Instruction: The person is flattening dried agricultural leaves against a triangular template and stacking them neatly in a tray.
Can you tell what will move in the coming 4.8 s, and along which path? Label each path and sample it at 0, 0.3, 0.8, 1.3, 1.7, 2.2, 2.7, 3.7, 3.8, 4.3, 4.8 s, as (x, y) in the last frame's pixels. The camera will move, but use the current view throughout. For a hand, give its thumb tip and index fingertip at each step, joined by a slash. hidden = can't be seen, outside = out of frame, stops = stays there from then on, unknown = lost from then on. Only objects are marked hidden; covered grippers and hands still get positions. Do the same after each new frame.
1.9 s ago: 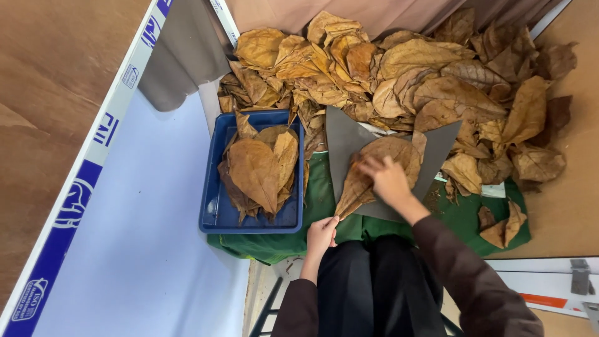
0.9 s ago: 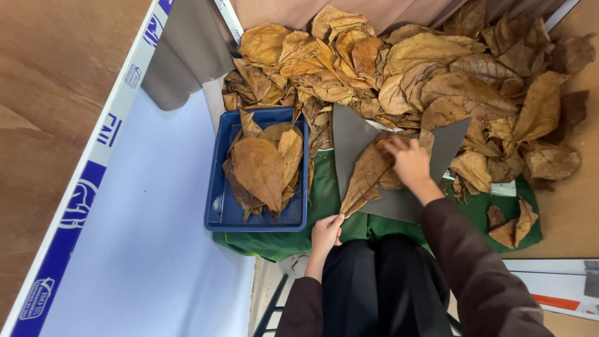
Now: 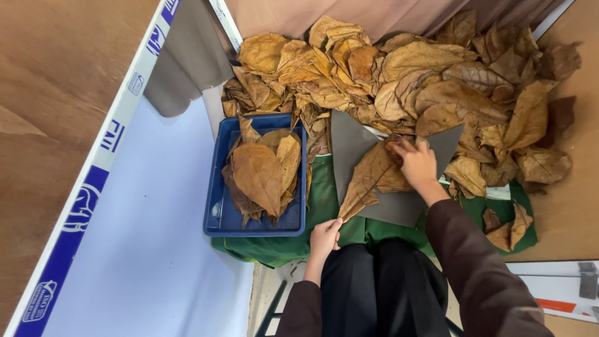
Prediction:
large torn dried leaf: (375, 174) (373, 175) (373, 175) (382, 171) (372, 174) (383, 171) (380, 175) (392, 175) (391, 173) (387, 175) (389, 169)
crumpled brown wiping cloth: (396, 147) (382, 148) (374, 156) (345, 193) (372, 153) (349, 186) (406, 152) (346, 211) (351, 206) (420, 154) (359, 203)
left hand: (342, 222)/(340, 221) (341, 223)/(339, 222) (342, 222)/(339, 221) (341, 221)/(339, 220) (341, 222)/(339, 220) (342, 221)/(340, 220) (342, 223)/(340, 221) (344, 221)/(341, 214) (343, 222)/(341, 213) (343, 219)/(340, 209) (348, 210)/(344, 208)
right hand: (406, 161)/(393, 147) (391, 159)/(379, 145) (386, 169)/(373, 155) (362, 202)/(341, 194) (384, 166)/(370, 155) (377, 187)/(363, 175) (420, 167)/(407, 150) (365, 225)/(346, 213) (374, 221)/(353, 208) (429, 169)/(418, 153) (379, 215)/(361, 204)

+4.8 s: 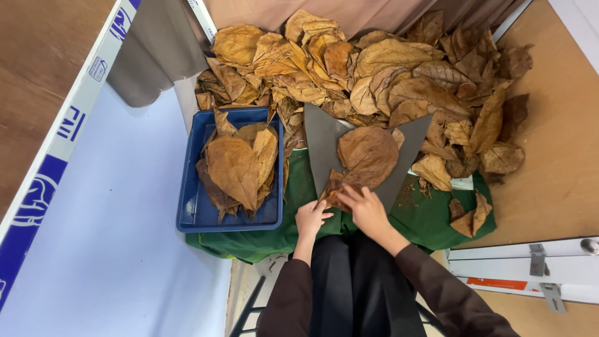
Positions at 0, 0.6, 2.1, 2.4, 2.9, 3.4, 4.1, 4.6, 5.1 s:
large torn dried leaf: (365, 161) (349, 175) (354, 173) (352, 164) (352, 170) (356, 167) (351, 167) (350, 170) (355, 166)
crumpled brown wiping cloth: (336, 195) (351, 177) (382, 153) (343, 176) (371, 154) (318, 205) (347, 173) (371, 155) (317, 206)
left hand: (325, 201)/(322, 200) (310, 217)/(304, 216) (312, 211)/(308, 209) (311, 208)/(306, 207) (312, 208)/(308, 207) (314, 208)/(312, 206) (313, 209)/(308, 208) (314, 209)/(305, 208) (314, 210)/(311, 207)
right hand: (355, 206)/(338, 195) (366, 189)/(351, 177) (395, 167)/(383, 153) (360, 184)/(345, 176) (384, 168)/(372, 154) (339, 218)/(318, 207) (361, 183)/(347, 172) (385, 168)/(372, 155) (339, 218)/(320, 208)

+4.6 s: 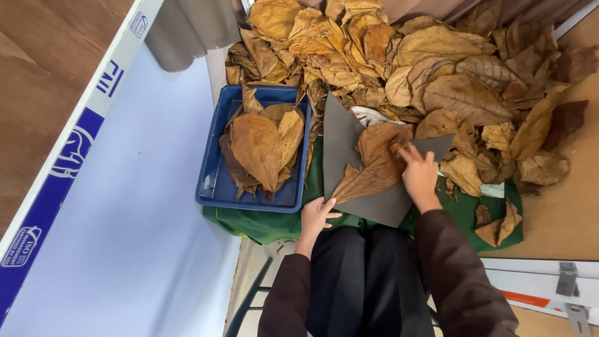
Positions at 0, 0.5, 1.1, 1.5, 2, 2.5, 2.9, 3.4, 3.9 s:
crumpled brown wiping cloth: (400, 150) (339, 197) (409, 144) (342, 194) (406, 145) (346, 167) (382, 153) (386, 131) (364, 152)
right hand: (413, 166)/(401, 151) (360, 211)/(341, 198) (416, 155)/(411, 139) (361, 207)/(347, 193) (413, 155)/(409, 141) (365, 178)/(347, 169) (394, 165)/(384, 151) (398, 142)/(386, 130) (378, 168)/(363, 153)

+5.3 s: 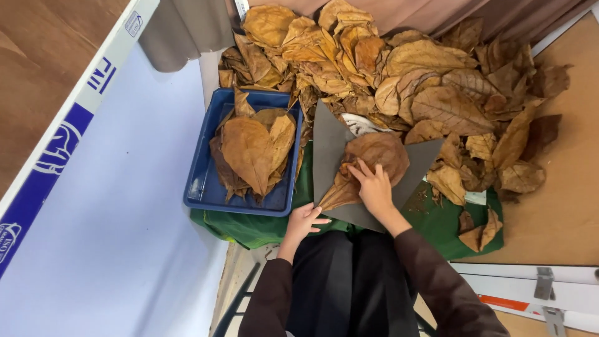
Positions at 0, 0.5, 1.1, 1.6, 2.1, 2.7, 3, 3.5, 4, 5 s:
large torn dried leaf: (371, 167) (364, 175) (361, 176) (371, 172) (367, 172) (364, 175) (365, 168) (369, 167) (363, 169) (256, 136)
crumpled brown wiping cloth: (350, 168) (383, 136) (383, 142) (337, 198) (404, 148) (392, 145) (358, 167) (344, 188) (409, 155) (406, 160)
left hand: (320, 208)/(316, 202) (320, 209)/(313, 203) (320, 208)/(314, 202) (322, 208)/(316, 202) (321, 207)/(313, 204) (322, 208)/(317, 204) (323, 207)/(314, 204) (314, 216)/(312, 202) (308, 217)/(312, 204) (279, 182)/(264, 168)
right hand: (366, 181)/(349, 167) (389, 148)/(383, 134) (391, 154)/(383, 138) (356, 214)/(339, 199) (410, 156)/(406, 145) (404, 158)/(393, 142) (367, 181)/(358, 167) (358, 204)/(344, 190) (413, 166)/(415, 149) (409, 174)/(409, 155)

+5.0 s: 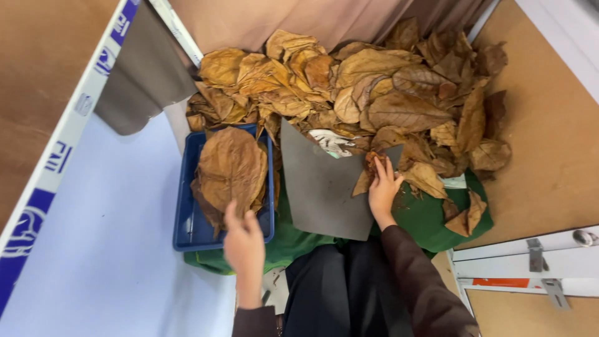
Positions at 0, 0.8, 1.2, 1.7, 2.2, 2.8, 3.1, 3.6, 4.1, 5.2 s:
crumpled brown wiping cloth: (374, 163) (375, 162) (378, 161) (371, 162) (374, 161) (338, 188) (320, 207) (336, 174) (322, 204) (326, 220)
oval brown dried leaf: (407, 112) (413, 115) (343, 155) (340, 180) (338, 175) (338, 170) (337, 171) (335, 178) stops
left hand: (247, 212)/(233, 202) (388, 117)/(388, 113) (319, 132)/(322, 131) (332, 173)/(332, 169) (335, 213)/(337, 204) (330, 209)/(322, 203) (323, 219)/(313, 209) (325, 218)/(315, 208) (326, 217)/(324, 218) (319, 221)/(321, 215)
right hand: (381, 175)/(375, 158) (377, 175)/(375, 154) (371, 175)/(376, 153) (376, 175)/(372, 157) (381, 170)/(375, 154) (350, 197)/(336, 185) (334, 214)/(318, 207) (350, 180)/(340, 177) (330, 211)/(323, 204) (329, 219)/(328, 208)

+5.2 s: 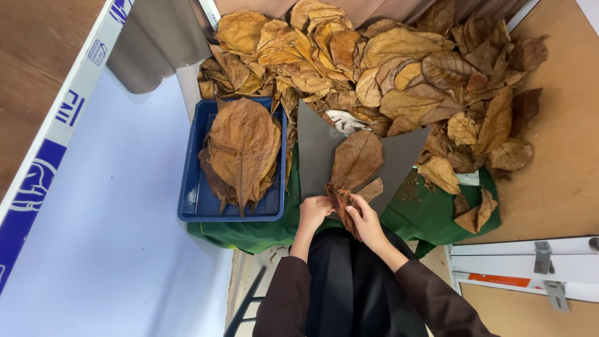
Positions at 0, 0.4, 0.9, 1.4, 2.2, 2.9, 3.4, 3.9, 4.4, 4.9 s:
crumpled brown wiping cloth: (343, 205) (385, 167) (342, 185) (389, 144) (369, 147) (341, 191) (375, 148) (356, 169) (357, 163) (368, 148)
right hand: (346, 204)/(346, 192) (386, 169)/(388, 159) (356, 195)/(340, 189) (398, 148)/(387, 138) (381, 159)/(369, 152) (344, 201)/(342, 194) (376, 150)/(374, 143) (363, 175)/(356, 171) (361, 168)/(356, 165) (373, 155)/(367, 152)

